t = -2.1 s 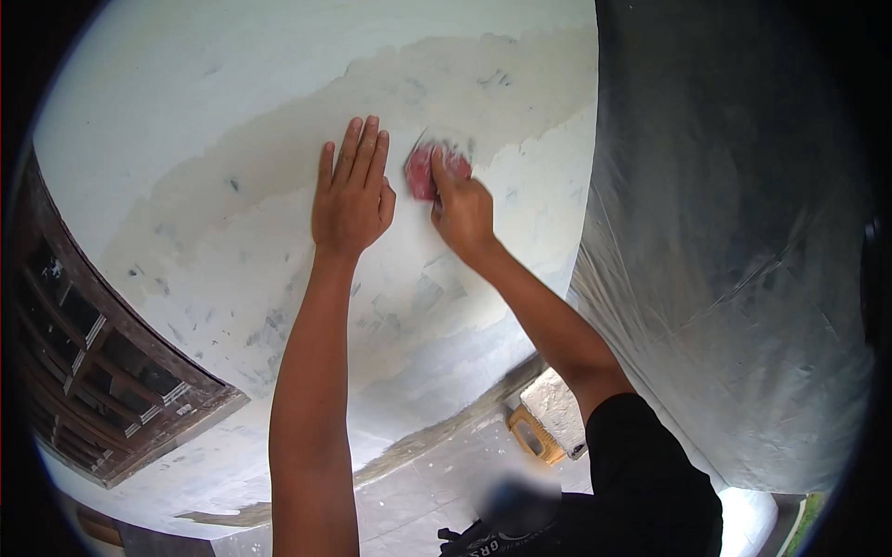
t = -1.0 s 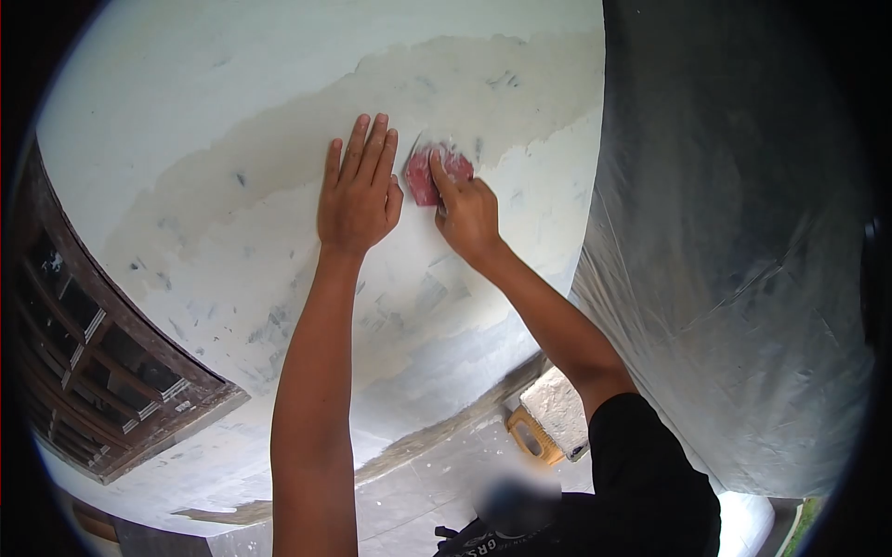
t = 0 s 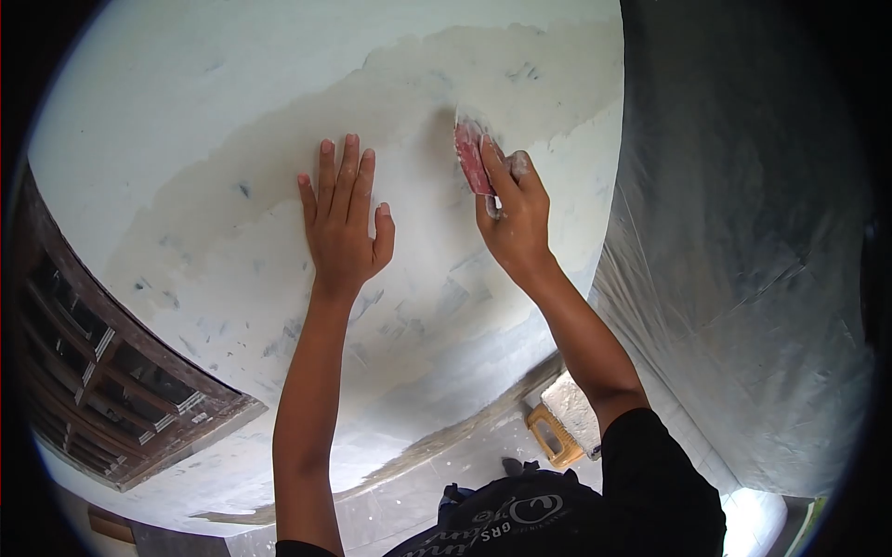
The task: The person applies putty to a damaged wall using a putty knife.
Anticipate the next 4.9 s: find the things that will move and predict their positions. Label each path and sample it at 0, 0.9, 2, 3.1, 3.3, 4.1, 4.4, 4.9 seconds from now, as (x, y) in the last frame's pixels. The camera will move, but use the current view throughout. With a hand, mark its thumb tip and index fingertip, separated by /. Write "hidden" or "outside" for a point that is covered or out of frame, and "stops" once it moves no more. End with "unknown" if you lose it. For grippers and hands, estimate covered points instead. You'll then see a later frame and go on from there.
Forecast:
red putty knife: (475, 155) (438, 187) (495, 183) (430, 229) (474, 132) (418, 224) (439, 151) (436, 153)
left hand: (374, 205)/(368, 151) (361, 220)/(356, 163) (363, 218)/(364, 167) (360, 218)/(363, 167) stops
right hand: (486, 191)/(483, 139) (455, 218)/(446, 174) (500, 208)/(501, 160) (444, 262)/(435, 211) (478, 179)/(486, 120) (432, 260)/(432, 201) (449, 195)/(459, 138) (447, 194)/(458, 134)

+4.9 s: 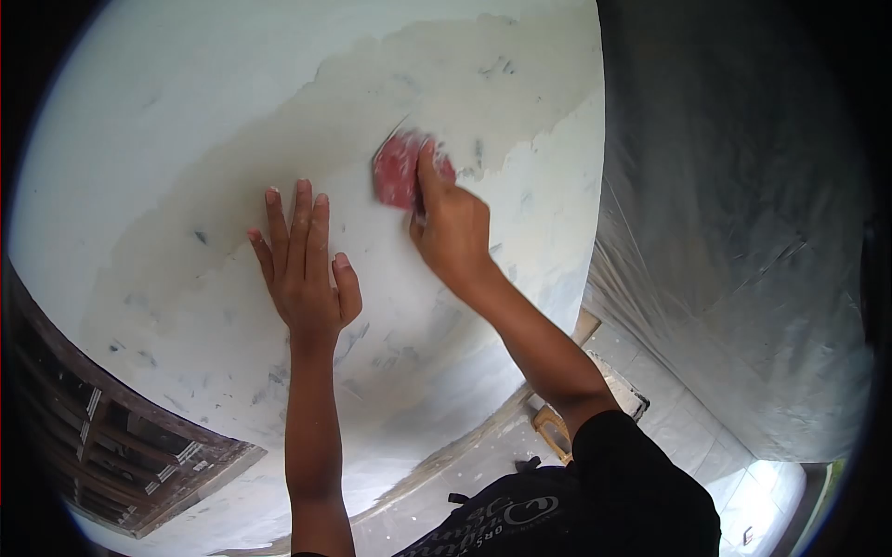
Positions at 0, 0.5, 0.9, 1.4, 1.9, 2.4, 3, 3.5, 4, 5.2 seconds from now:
red putty knife: (408, 167) (404, 174) (434, 156) (450, 156) (456, 154) (461, 148) (408, 171) (367, 154) (338, 160) (421, 228)
left hand: (330, 254)/(320, 192) (327, 254)/(316, 194) (327, 254)/(317, 192) (327, 254)/(316, 193) (327, 254)/(316, 193) (326, 254)/(312, 192) (325, 255)/(311, 192) (306, 274)/(268, 214) (303, 276)/(258, 216) (304, 273)/(259, 216)
right hand: (425, 211)/(431, 143) (427, 215)/(416, 149) (455, 206)/(441, 138) (465, 204)/(461, 133) (455, 206)/(468, 135) (456, 203)/(478, 143) (429, 228)/(437, 164) (387, 209)/(401, 137) (369, 219)/(384, 143) (428, 266)/(428, 195)

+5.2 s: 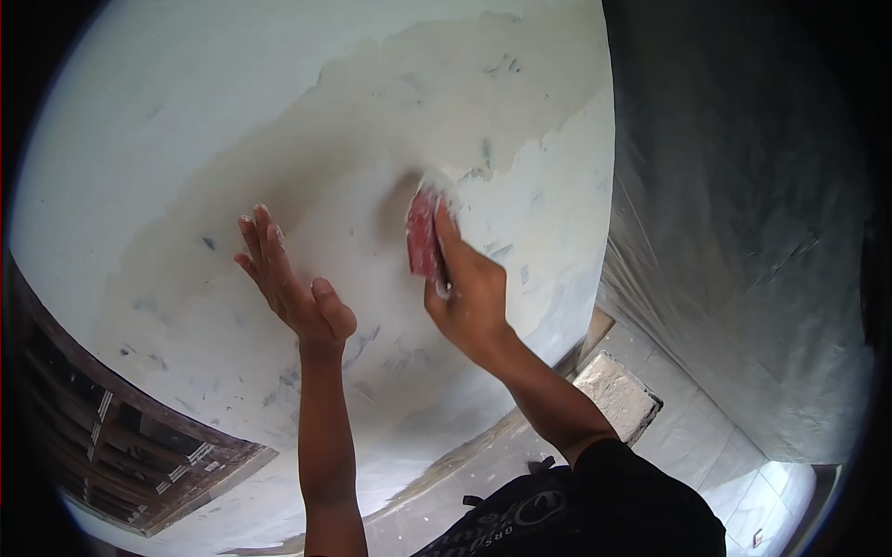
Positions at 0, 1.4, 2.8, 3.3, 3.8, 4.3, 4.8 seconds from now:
red putty knife: (429, 230) (396, 266) (420, 225) (421, 196) (532, 339) (612, 406) (669, 365)
left hand: (312, 278)/(265, 221) (326, 267)/(300, 205) (330, 264)/(307, 204) (330, 261)/(310, 206) (399, 333)/(386, 288) (499, 405)/(496, 368) (598, 360)/(594, 331)
right hand: (437, 268)/(435, 197) (421, 291)/(399, 235) (447, 258)/(419, 206) (450, 236)/(423, 180) (530, 352)/(529, 349) (628, 412)/(617, 401) (674, 370)/(673, 359)

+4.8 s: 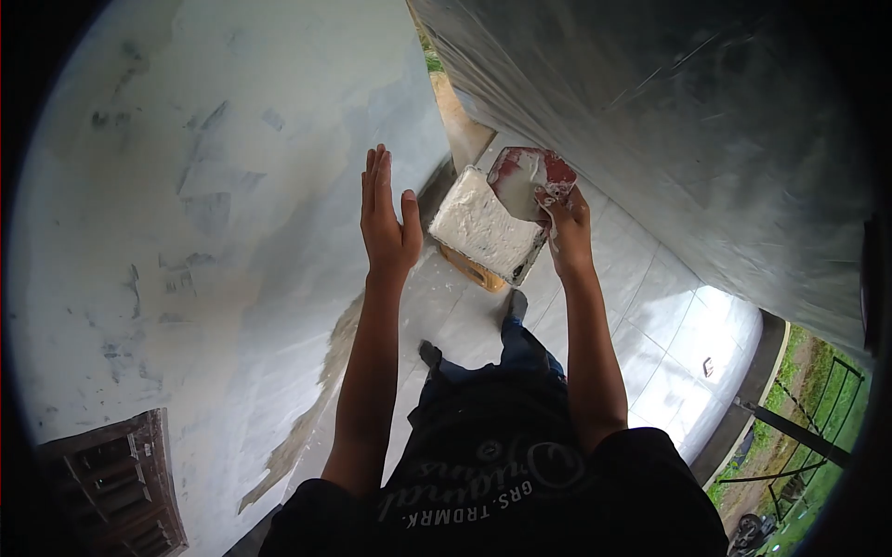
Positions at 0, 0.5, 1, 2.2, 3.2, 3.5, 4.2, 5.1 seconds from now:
red putty knife: (531, 182) (517, 187) (480, 203) (465, 208) (483, 198) (500, 191) (403, 329) (167, 197)
left hand: (403, 191)/(389, 153) (440, 198)/(431, 177) (445, 196)/(443, 190) (450, 195)/(447, 187) (432, 195)/(421, 170) (405, 230)/(386, 196) (287, 435)/(247, 396) (97, 343)/(46, 316)
right hand: (539, 190)/(539, 173) (520, 191)/(521, 183) (483, 207)/(483, 205) (467, 212)/(471, 205) (498, 201)/(493, 191) (513, 202)/(507, 188) (430, 348)/(424, 329) (186, 233)/(180, 190)

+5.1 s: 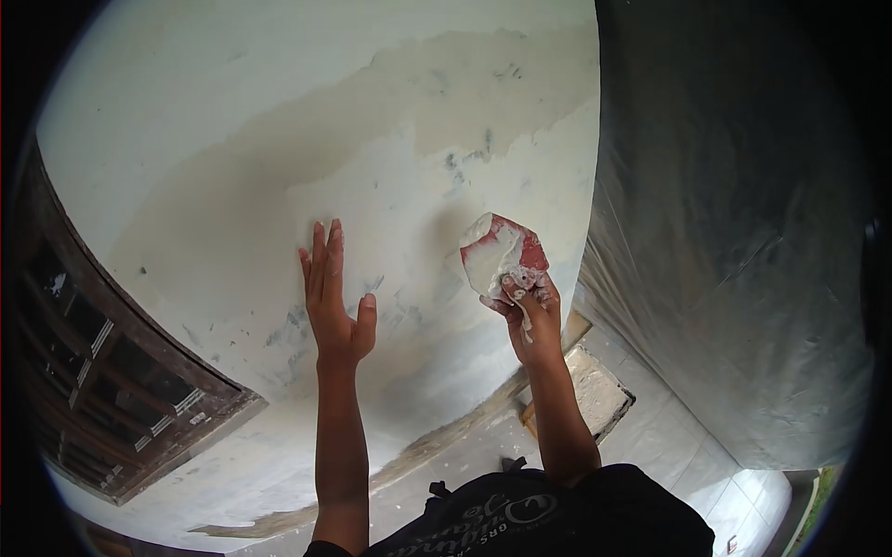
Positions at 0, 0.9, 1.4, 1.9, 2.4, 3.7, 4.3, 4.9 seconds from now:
red putty knife: (502, 258) (513, 210) (485, 155) (508, 171) (455, 208) (511, 179) (521, 188) (472, 183)
left hand: (366, 294)/(339, 229) (368, 264)/(357, 207) stops
right hand: (507, 284)/(510, 260) (509, 227)/(519, 212) (487, 186)/(494, 152) (495, 203)/(512, 167) (460, 234)/(475, 194) (494, 206)/(521, 172) (509, 208)/(509, 194) (470, 220)/(485, 183)

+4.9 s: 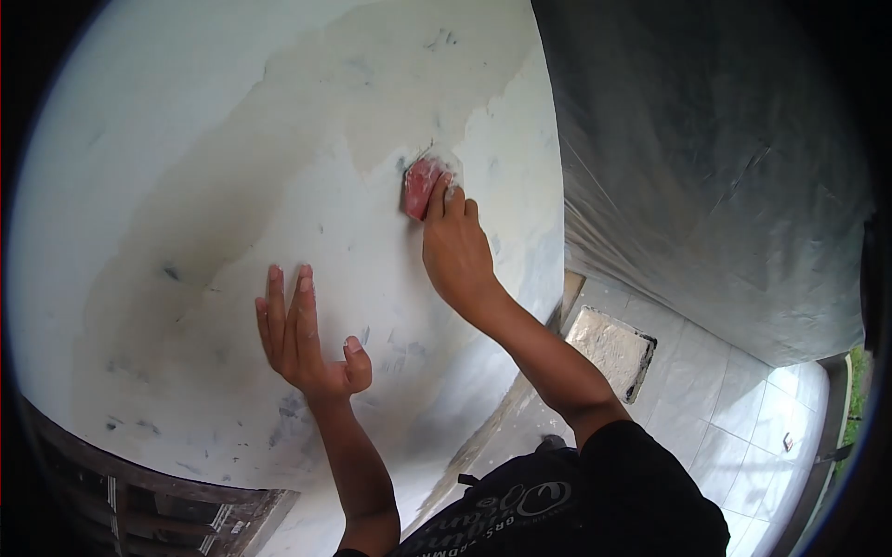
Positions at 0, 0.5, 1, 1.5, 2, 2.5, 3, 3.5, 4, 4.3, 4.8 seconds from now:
red putty knife: (429, 184) (421, 154) (423, 142) (424, 133) (441, 210) (400, 263) (407, 246) (413, 223) (448, 228) (421, 178) (417, 148)
right hand: (441, 229)/(445, 180) (434, 203)/(444, 157) (433, 192)/(445, 146) (427, 180)/(440, 134) (436, 248)/(451, 190) (407, 297)/(414, 235) (414, 282)/(421, 219) (421, 262)/(425, 201) (452, 258)/(458, 204) (434, 224)/(438, 165) (433, 195)/(438, 135)

